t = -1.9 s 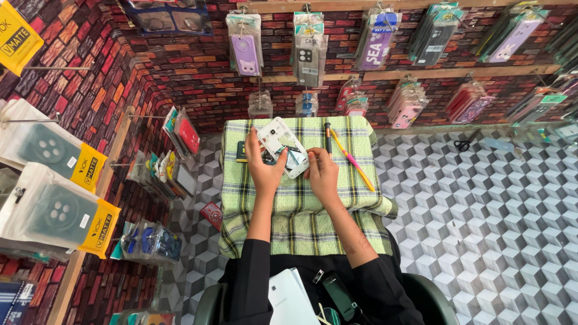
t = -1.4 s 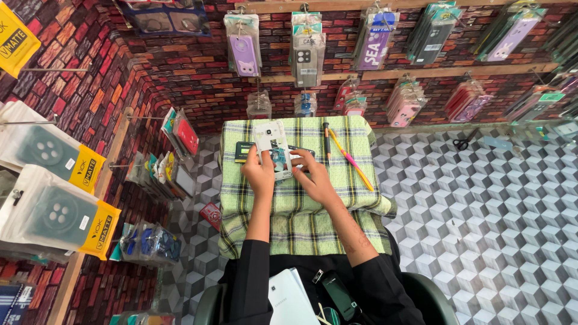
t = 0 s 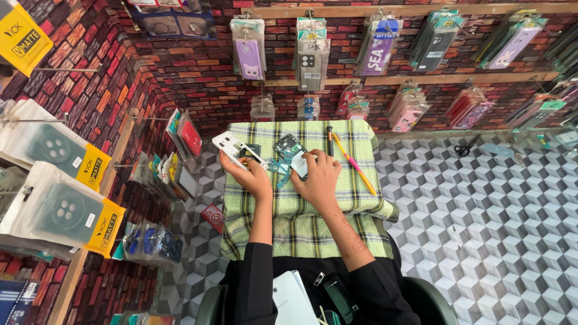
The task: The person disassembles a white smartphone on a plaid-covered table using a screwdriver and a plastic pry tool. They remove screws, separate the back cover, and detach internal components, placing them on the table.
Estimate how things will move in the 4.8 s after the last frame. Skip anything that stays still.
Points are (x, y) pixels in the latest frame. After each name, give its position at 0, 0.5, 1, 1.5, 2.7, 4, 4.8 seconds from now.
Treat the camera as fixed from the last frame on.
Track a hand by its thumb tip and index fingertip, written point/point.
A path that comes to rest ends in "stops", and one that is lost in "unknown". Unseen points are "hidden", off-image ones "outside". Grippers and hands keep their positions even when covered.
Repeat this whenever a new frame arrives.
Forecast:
white phone housing frame: (238, 151) (244, 150) (245, 151) (261, 153) (251, 154) stops
blue-green circuit board: (280, 171) (280, 171) (280, 171) (280, 171) (291, 155) (284, 158) (290, 155)
left hand: (246, 160)/(222, 150) (247, 161)/(227, 150) (239, 156)/(234, 151) (254, 160)/(245, 148) (280, 152)/(275, 149) (283, 154)/(280, 143) (286, 154)/(285, 150)
right hand: (295, 172)/(304, 156) (296, 176)/(283, 156) (290, 173)/(287, 166) (313, 158)/(310, 152) (298, 165)/(301, 158) (304, 188)/(291, 166) (299, 173)/(302, 151)

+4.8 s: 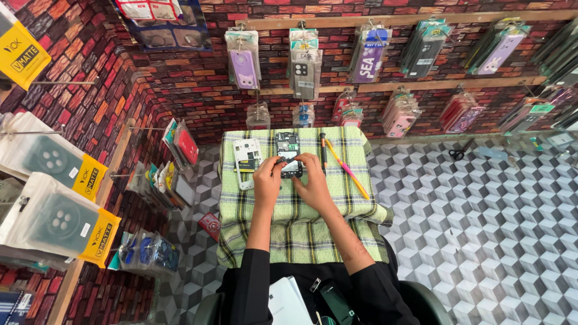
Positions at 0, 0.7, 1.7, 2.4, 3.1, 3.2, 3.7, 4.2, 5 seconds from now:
yellow and pink toothbrush: (347, 168) (347, 168) (322, 156) (316, 165) (319, 162) (319, 164) stops
right hand: (294, 180)/(296, 158) (306, 174)/(306, 162) (319, 161)/(316, 150) (316, 168)/(306, 162) (317, 165)/(310, 161) (317, 165)/(311, 161) (318, 166)/(313, 162) stops

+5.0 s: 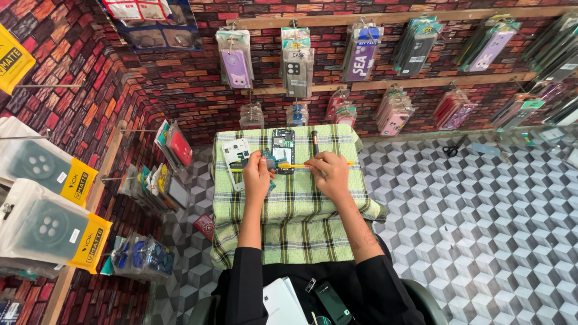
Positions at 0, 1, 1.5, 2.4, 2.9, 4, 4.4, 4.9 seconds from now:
blue-green circuit board: (269, 162) (270, 163) (271, 162) (273, 161) (274, 161) (284, 168) stops
yellow and pink toothbrush: (314, 165) (317, 162) (335, 157) stops
left hand: (264, 156)/(266, 151) (264, 157)/(265, 151) (267, 158)/(267, 153) (269, 160)/(269, 153) (270, 162)/(270, 153) (276, 168)/(280, 164) stops
right hand: (312, 167)/(307, 163) (314, 163)/(310, 159) (332, 157)/(338, 148) (335, 162)/(338, 148) (325, 157)/(333, 154) stops

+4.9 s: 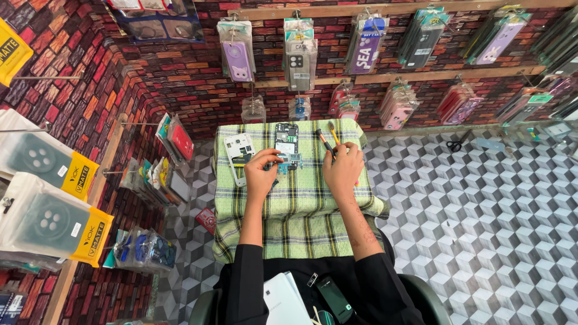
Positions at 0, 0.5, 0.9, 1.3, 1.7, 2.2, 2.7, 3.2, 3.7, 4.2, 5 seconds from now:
blue-green circuit board: (287, 162) (280, 152) (280, 152) (281, 155) (293, 164) (293, 166) (293, 165) (290, 163) (287, 162) (289, 164) (296, 167)
black and orange screwdriver: (326, 144) (325, 145) (329, 136) (341, 149) (323, 165) (322, 164) (322, 163) (322, 166) (321, 165) (330, 159) (313, 160)
left hand: (278, 163)/(281, 160) (282, 159)/(280, 158) (281, 159)/(279, 157) (279, 157)/(279, 151) (286, 162)/(287, 143) (286, 165)/(289, 147) (293, 175)/(288, 145) (295, 175)/(286, 146) (293, 171)/(278, 152) (299, 176)/(283, 156) (298, 180)/(291, 153)
right hand: (329, 153)/(336, 150) (329, 152)/(334, 149) (334, 147)/(338, 145) (331, 151)/(336, 147) (313, 170)/(314, 163) (313, 168)/(314, 162) (314, 168)/(313, 161) (313, 172)/(313, 165) (313, 172)/(313, 164) (320, 161)/(319, 153) (304, 181)/(304, 157)

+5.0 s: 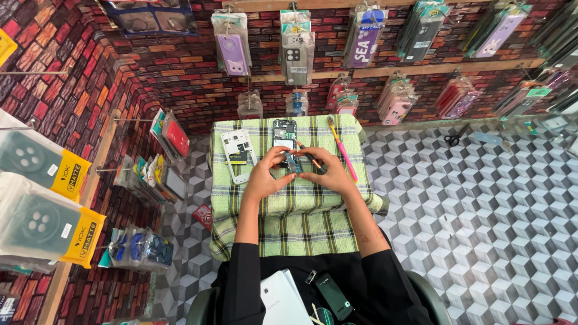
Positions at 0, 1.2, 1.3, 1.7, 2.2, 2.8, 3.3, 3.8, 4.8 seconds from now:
black phone body with exposed internals: (284, 141) (267, 139) stops
black and orange screwdriver: (310, 156) (313, 155) (316, 154) (329, 146) (325, 150) stops
left hand: (295, 176)/(288, 149) (288, 161)/(281, 145) (297, 170)/(289, 150) (295, 172)/(293, 155) (294, 172)/(292, 156) (294, 171)/(291, 156) (295, 172)/(292, 158) (295, 172)/(288, 152) (293, 168)/(294, 158)
right hand: (301, 178)/(301, 153) (310, 172)/(305, 149) (310, 170)/(308, 146) (328, 146)/(321, 145) (323, 149)/(321, 149) (322, 148)/(320, 150) (324, 149)/(320, 151) (325, 147)/(329, 137) (324, 151)/(339, 137)

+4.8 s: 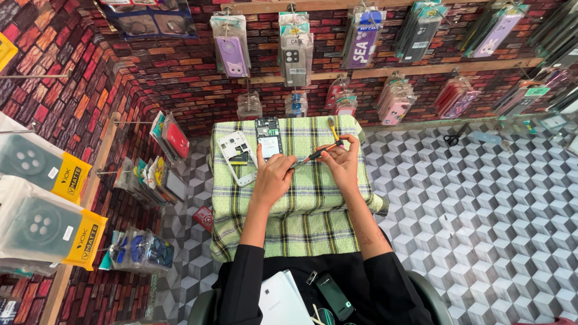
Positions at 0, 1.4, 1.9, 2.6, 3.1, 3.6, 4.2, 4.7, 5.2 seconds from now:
black and orange screwdriver: (321, 152) (323, 150) (319, 148) (307, 139) (307, 141) (308, 140) (304, 144) (328, 139) (311, 152)
small silver metal shield: hidden (292, 168) (291, 169) (290, 169) (290, 168) (290, 168) (298, 185) stops
right hand: (324, 152)/(339, 138) (323, 151)/(338, 136) (319, 147)/(332, 132) (304, 146)/(318, 119) (304, 145)/(319, 123) (304, 144)/(319, 122) (301, 145)/(318, 127) (322, 137)/(340, 137) (304, 152)/(312, 152)

